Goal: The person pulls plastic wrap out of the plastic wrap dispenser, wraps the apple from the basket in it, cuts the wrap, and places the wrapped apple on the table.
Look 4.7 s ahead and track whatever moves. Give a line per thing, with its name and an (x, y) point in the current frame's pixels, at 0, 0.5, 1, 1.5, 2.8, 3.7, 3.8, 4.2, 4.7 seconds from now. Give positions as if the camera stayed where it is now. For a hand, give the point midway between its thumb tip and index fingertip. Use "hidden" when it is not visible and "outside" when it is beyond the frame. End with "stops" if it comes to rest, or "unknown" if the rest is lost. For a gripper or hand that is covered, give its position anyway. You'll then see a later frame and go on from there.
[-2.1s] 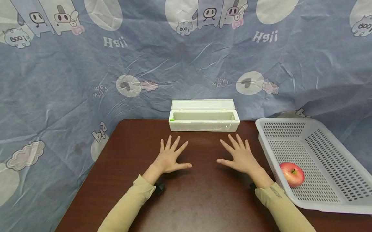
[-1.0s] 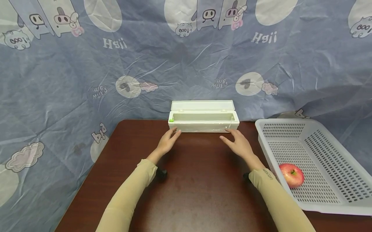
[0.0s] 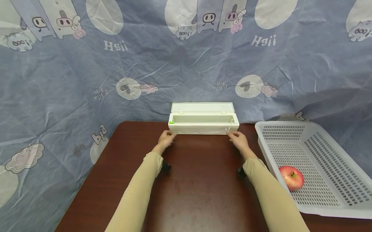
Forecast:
clear plastic wrap sheet: (202, 130) (202, 130) (203, 130) (203, 127) (203, 122) (203, 119) stops
left hand: (178, 133) (180, 133) (180, 134) (179, 131) (178, 121) (177, 115) (177, 112) (176, 111) (173, 111)
right hand: (234, 133) (231, 132) (231, 132) (233, 127) (236, 121) (237, 116) (238, 113) (240, 111) (242, 112)

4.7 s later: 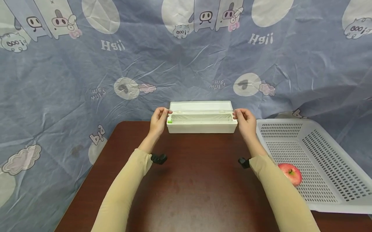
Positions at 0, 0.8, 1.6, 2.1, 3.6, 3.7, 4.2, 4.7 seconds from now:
clear plastic wrap sheet: (202, 116) (202, 116) (202, 119) (203, 121) (204, 140) (204, 142) (204, 150) (204, 157)
left hand: (171, 111) (168, 112) (165, 118) (163, 121) (161, 156) (161, 160) (162, 175) (164, 184)
right hand: (240, 110) (246, 112) (251, 117) (253, 121) (258, 156) (259, 160) (256, 177) (254, 187)

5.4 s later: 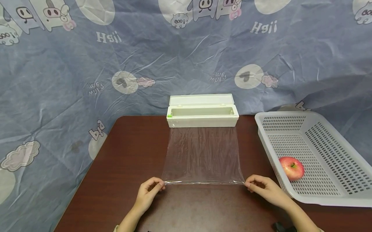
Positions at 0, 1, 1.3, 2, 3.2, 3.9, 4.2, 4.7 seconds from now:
left hand: (167, 185) (170, 187) (170, 188) (170, 188) (169, 185) (170, 183) (172, 183) (175, 185)
right hand: (252, 185) (248, 187) (247, 187) (248, 186) (277, 169) (302, 151) (304, 151) (300, 152)

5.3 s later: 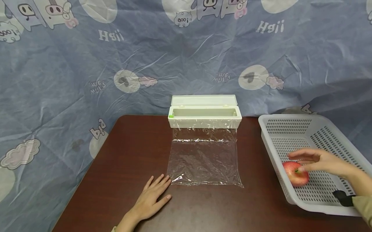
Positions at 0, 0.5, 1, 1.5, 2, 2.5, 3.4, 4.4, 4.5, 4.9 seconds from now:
red apple: (296, 174) (296, 174) (296, 174) (295, 174) (296, 173) (296, 174) (300, 161) (285, 150) (280, 149) (258, 148)
right hand: (300, 162) (302, 166) (302, 169) (300, 169) (298, 171) (298, 172) (305, 158) (290, 148) (285, 148) (263, 147)

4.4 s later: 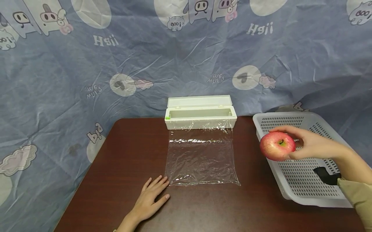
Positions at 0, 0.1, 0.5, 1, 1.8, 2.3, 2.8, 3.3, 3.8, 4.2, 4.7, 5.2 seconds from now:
red apple: (277, 146) (272, 145) (251, 145) (226, 144) (208, 156) (203, 161) (202, 164) stops
right hand: (283, 144) (278, 144) (257, 143) (230, 144) (211, 156) (206, 160) (204, 163) (203, 163) (205, 163) (214, 164) (230, 176) (237, 182)

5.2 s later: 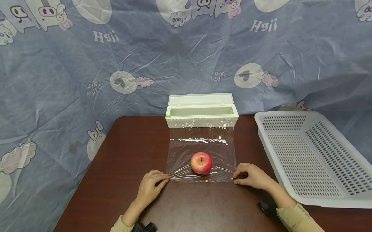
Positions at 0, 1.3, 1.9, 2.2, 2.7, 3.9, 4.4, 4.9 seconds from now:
left hand: (173, 179) (174, 166) (179, 164) (188, 166) (196, 176) (196, 174) (196, 171) (197, 165)
right hand: (238, 181) (237, 165) (231, 164) (221, 168) (217, 174) (219, 174) (216, 168) (216, 163)

